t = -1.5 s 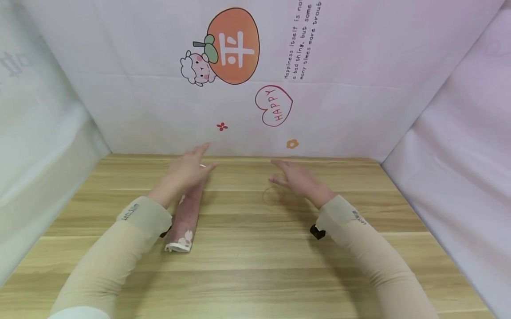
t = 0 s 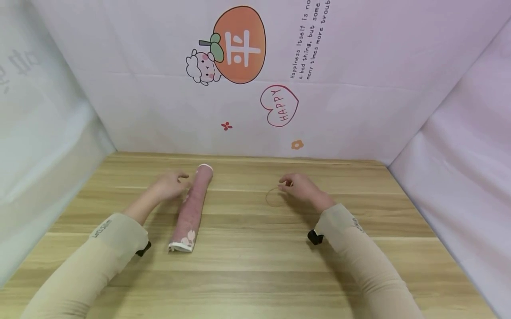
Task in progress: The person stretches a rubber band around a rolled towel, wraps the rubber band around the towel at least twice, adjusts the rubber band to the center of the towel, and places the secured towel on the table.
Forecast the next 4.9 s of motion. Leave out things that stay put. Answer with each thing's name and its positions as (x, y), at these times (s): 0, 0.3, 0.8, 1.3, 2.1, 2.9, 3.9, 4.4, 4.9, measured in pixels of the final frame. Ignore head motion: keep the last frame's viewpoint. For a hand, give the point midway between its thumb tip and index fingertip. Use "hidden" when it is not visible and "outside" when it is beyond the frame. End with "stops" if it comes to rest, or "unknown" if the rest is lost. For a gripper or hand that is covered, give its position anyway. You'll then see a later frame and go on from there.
rolled pink towel: (192, 207) (192, 207) (193, 208) (193, 208) (191, 207) (192, 200) (205, 191) (210, 189) (213, 190)
thin tan rubber band: (277, 197) (277, 197) (277, 197) (276, 197) (276, 197) (274, 197) (271, 186) (268, 183) (264, 181)
left hand: (195, 178) (198, 186) (203, 193) (204, 193) (201, 192) (201, 190) (214, 185) (222, 186) (227, 190)
right hand: (284, 185) (286, 186) (288, 189) (288, 189) (287, 186) (283, 186) (278, 174) (275, 172) (271, 171)

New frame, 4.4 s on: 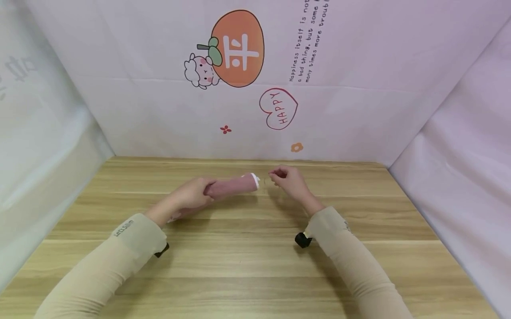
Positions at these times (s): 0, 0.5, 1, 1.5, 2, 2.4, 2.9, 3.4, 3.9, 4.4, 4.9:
rolled pink towel: (209, 193) (212, 194) (216, 197) (215, 194) (217, 191) stops
thin tan rubber band: (267, 186) (263, 184) (257, 184) (257, 183) (253, 183) (254, 178) (253, 178) (253, 177) (252, 176) (251, 175) (247, 173)
left hand: (221, 190) (226, 194) (232, 195) (230, 191) (231, 187) (231, 185) (232, 184) (232, 185) (232, 185) (234, 183) (231, 180)
right hand: (274, 175) (270, 174) (265, 174) (263, 174) (259, 178) (261, 174) (252, 177) (258, 177) (255, 177) (260, 182) (257, 182)

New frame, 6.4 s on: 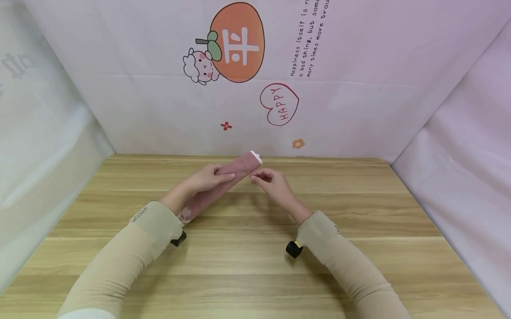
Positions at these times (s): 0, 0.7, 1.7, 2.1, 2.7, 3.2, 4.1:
rolled pink towel: (218, 185) (218, 183) (216, 177) (217, 175) (225, 176) stops
thin tan rubber band: (246, 169) (248, 168) (256, 162) (257, 162) (262, 156) (264, 155) (266, 157)
left hand: (239, 174) (236, 168) (231, 156) (229, 155) (238, 154) (237, 152) (242, 152)
right hand: (257, 177) (261, 176) (279, 172) (286, 172) (295, 164) (308, 164) (307, 157)

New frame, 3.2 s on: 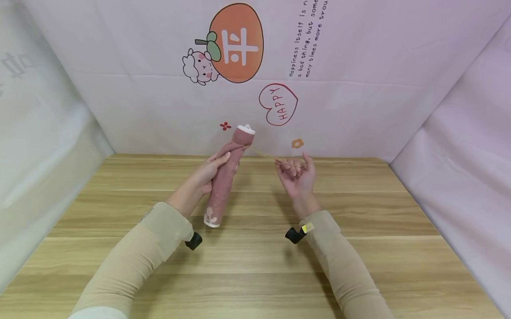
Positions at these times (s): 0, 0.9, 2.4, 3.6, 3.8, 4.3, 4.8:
thin tan rubber band: (263, 155) (265, 156) (261, 159) (254, 169) (254, 171) (255, 173) (255, 175)
left hand: (237, 151) (241, 152) (249, 161) (244, 175) stops
right hand: (307, 163) (306, 157) (287, 144) (262, 168) (261, 170) (258, 174) (256, 177)

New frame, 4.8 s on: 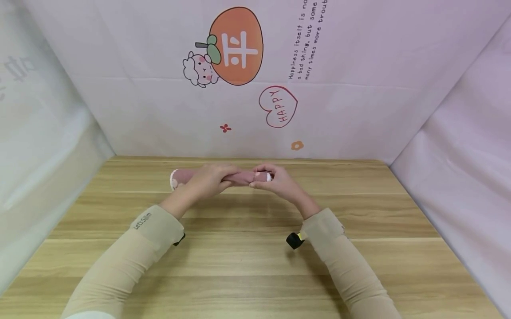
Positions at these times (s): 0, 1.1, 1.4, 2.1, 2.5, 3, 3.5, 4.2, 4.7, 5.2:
thin tan rubber band: (255, 176) (250, 178) (249, 172) (247, 165) (247, 164) (247, 165) (247, 167) (247, 163) (247, 162) (252, 160)
left hand: (244, 178) (243, 175) (242, 171) (239, 163) (238, 162) (237, 162) (232, 159) (227, 154) (229, 154) (233, 154)
right hand: (256, 179) (256, 184) (260, 177) (266, 173) (259, 174) (260, 178) (264, 182) (268, 183) (275, 181) (286, 169)

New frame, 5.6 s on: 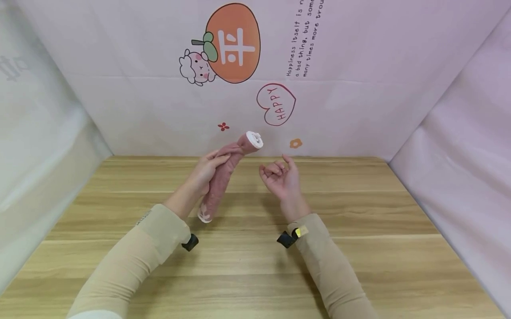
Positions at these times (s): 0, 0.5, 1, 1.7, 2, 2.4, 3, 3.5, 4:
rolled pink towel: (222, 174) (225, 173) (227, 178) (223, 177) (222, 176) (219, 177) (215, 175) (211, 174) (213, 172)
thin tan rubber band: (254, 157) (257, 155) (257, 158) (252, 155) (251, 155) (248, 160) (247, 169) (246, 176) (248, 180)
left hand: (235, 153) (239, 154) (244, 162) (240, 158) (239, 158) (239, 161) (238, 169) (237, 175) (238, 180)
right hand: (289, 162) (286, 152) (287, 151) (274, 144) (270, 147) (266, 154) (262, 163) (259, 172) (256, 177)

